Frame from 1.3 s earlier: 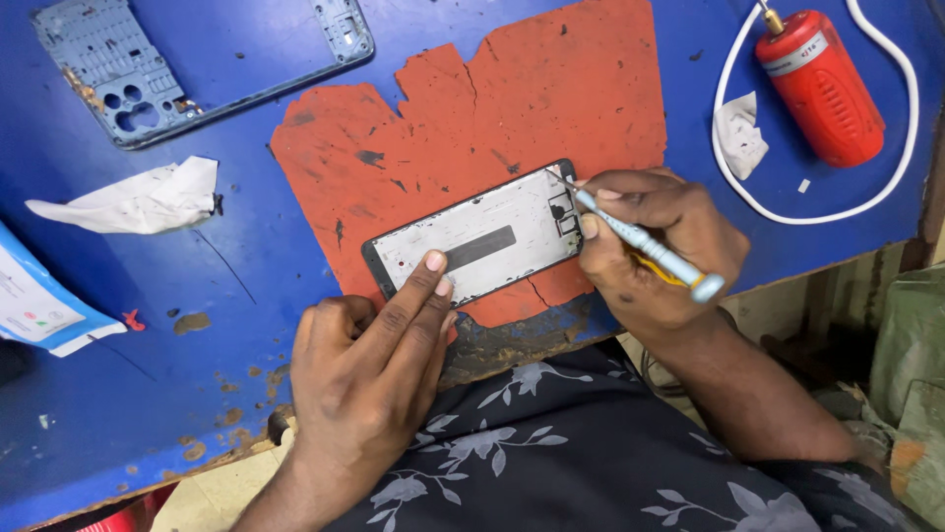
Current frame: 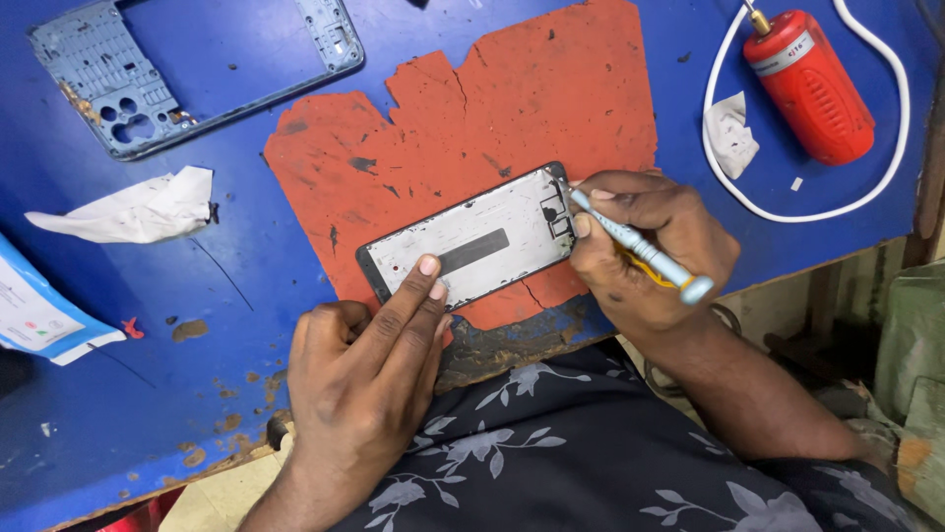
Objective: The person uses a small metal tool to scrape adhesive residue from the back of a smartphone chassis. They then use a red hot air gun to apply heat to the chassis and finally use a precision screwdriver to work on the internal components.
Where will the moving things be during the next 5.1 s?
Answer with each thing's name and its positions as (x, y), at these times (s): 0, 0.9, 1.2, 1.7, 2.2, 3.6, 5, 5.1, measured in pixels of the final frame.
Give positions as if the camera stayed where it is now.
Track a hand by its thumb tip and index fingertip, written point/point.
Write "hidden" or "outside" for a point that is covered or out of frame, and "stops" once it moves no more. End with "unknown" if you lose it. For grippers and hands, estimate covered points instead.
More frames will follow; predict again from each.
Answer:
light blue precision screwdriver: (635, 242) (636, 242) (632, 244) (630, 244) (628, 245) (640, 293) (598, 313) (595, 310)
left hand: (437, 324)/(435, 290) (439, 327)/(437, 291) (437, 325)/(435, 290) (438, 328)/(436, 289) (439, 326)/(437, 290) (444, 313)/(434, 286) (435, 306)/(473, 252) (436, 306)/(472, 251)
right hand: (578, 215)/(616, 204) (584, 214)/(621, 205) (580, 215)/(615, 208) (579, 215)/(617, 210) (579, 217)/(617, 211) (598, 260)/(632, 251) (571, 283)/(598, 263) (567, 285)/(596, 261)

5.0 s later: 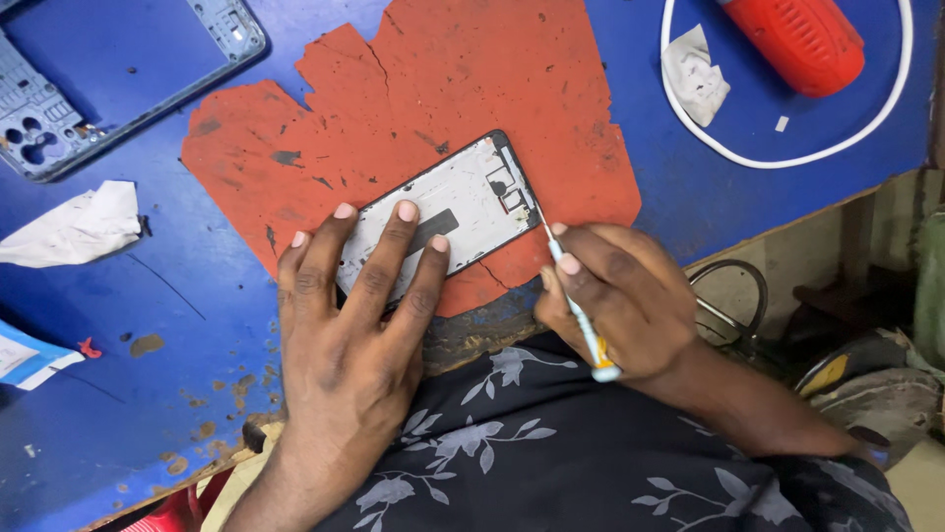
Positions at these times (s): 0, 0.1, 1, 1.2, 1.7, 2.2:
light blue precision screwdriver: (573, 300) (571, 297) (569, 305) (570, 305) (558, 288) (578, 301)

